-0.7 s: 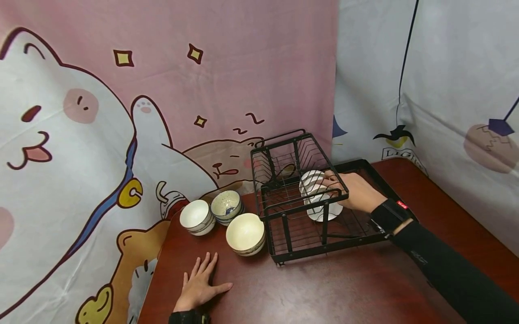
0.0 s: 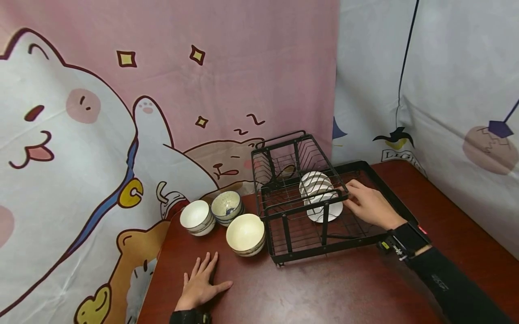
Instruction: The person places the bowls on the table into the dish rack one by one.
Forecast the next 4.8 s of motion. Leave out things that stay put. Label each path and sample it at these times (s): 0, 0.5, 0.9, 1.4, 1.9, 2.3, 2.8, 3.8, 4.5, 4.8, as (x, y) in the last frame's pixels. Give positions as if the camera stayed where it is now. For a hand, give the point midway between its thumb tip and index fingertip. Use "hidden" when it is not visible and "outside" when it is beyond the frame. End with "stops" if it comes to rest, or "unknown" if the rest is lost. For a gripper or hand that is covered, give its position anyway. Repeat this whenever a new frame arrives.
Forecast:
large cream bowl with dark rim: (245, 232) (245, 232) (245, 232) (245, 232) (245, 232) (235, 223) (209, 184) (273, 168) (313, 149) (350, 143)
left hand: (222, 271) (221, 268) (212, 245) (227, 241) (225, 239) (213, 229) (182, 191) (244, 167) (229, 190) (217, 231)
right hand: (343, 198) (346, 202) (348, 201) (348, 202) (348, 200) (354, 188) (358, 139) (284, 152) (323, 134) (359, 127)

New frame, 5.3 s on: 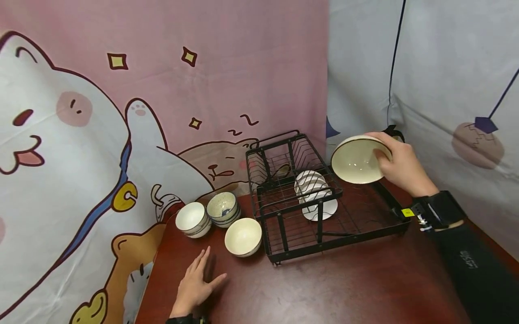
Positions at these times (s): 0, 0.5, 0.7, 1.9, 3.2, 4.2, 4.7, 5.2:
large cream bowl with dark rim: (360, 159) (351, 189) (341, 200) (319, 211) (321, 214) stops
left hand: (215, 263) (220, 272) (221, 274) (221, 274) (221, 274) (215, 257) (232, 248) (230, 251)
right hand: (372, 143) (360, 178) (350, 191) (329, 207) (326, 204) stops

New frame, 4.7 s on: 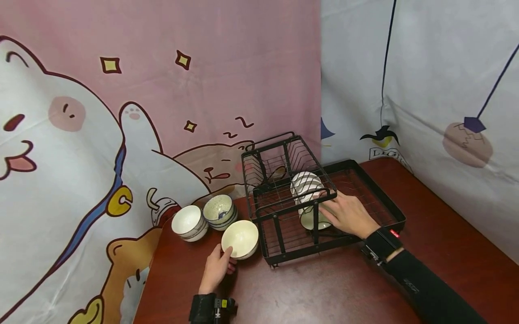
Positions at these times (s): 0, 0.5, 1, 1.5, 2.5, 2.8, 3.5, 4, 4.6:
large cream bowl with dark rim: (240, 239) (240, 240) (225, 233) (194, 195) (257, 182) (279, 168) (353, 157) (357, 183) (342, 209)
left hand: (229, 250) (227, 253) (210, 245) (178, 209) (232, 182) (229, 194) (219, 254) (224, 269) (225, 273)
right hand: (319, 207) (319, 206) (332, 184) (360, 134) (268, 164) (292, 149) (365, 140) (369, 172) (354, 201)

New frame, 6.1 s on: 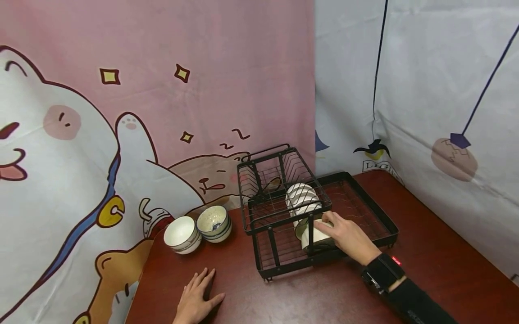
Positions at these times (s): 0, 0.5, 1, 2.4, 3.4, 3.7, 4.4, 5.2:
white bowl with thin dark rim: (179, 231) (179, 231) (179, 231) (179, 231) (179, 231) (179, 231) (179, 230) (156, 190)
left hand: (218, 286) (218, 287) (218, 286) (218, 284) (156, 243) (161, 242) (160, 243) (133, 202)
right hand: (324, 228) (323, 226) (322, 226) (319, 225) (340, 189) (346, 176) (350, 181) (356, 144)

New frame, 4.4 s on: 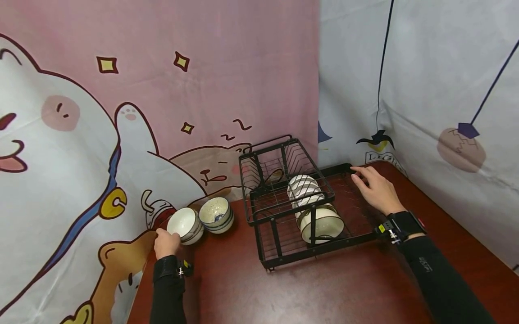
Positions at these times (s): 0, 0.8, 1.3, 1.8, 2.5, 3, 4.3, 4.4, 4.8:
white bowl with thin dark rim: (182, 222) (157, 182) (216, 160) (256, 162) (288, 144) (338, 129) (332, 176) (331, 176) (331, 180)
left hand: (163, 235) (135, 194) (195, 172) (234, 171) (230, 194) (214, 244) (220, 270) stops
right hand: (354, 173) (360, 135) (288, 129) (261, 147) (292, 128) (346, 115) (335, 169) (334, 171) (333, 174)

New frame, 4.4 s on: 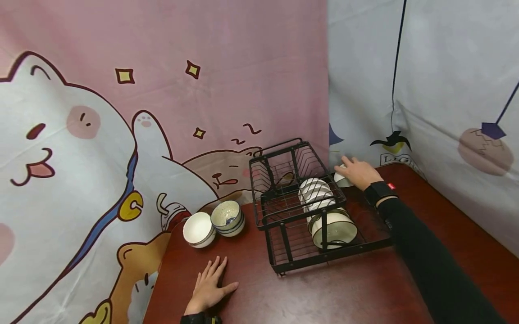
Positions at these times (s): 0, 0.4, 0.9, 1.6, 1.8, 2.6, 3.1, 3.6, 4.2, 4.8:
small white bowl: (198, 228) (198, 228) (198, 228) (198, 228) (198, 228) (198, 228) (197, 227) (200, 238) (205, 244) (185, 203)
small white bowl: hidden hidden hidden hidden hidden (204, 243) (204, 243) (208, 254) stops
left hand: (231, 273) (232, 274) (231, 274) (231, 273) (231, 273) (177, 232) (183, 241) (185, 249) (184, 250) (165, 209)
right hand: (346, 173) (345, 176) (345, 176) (347, 178) (350, 177) (375, 162) (380, 169) (381, 171) (380, 171) (388, 154)

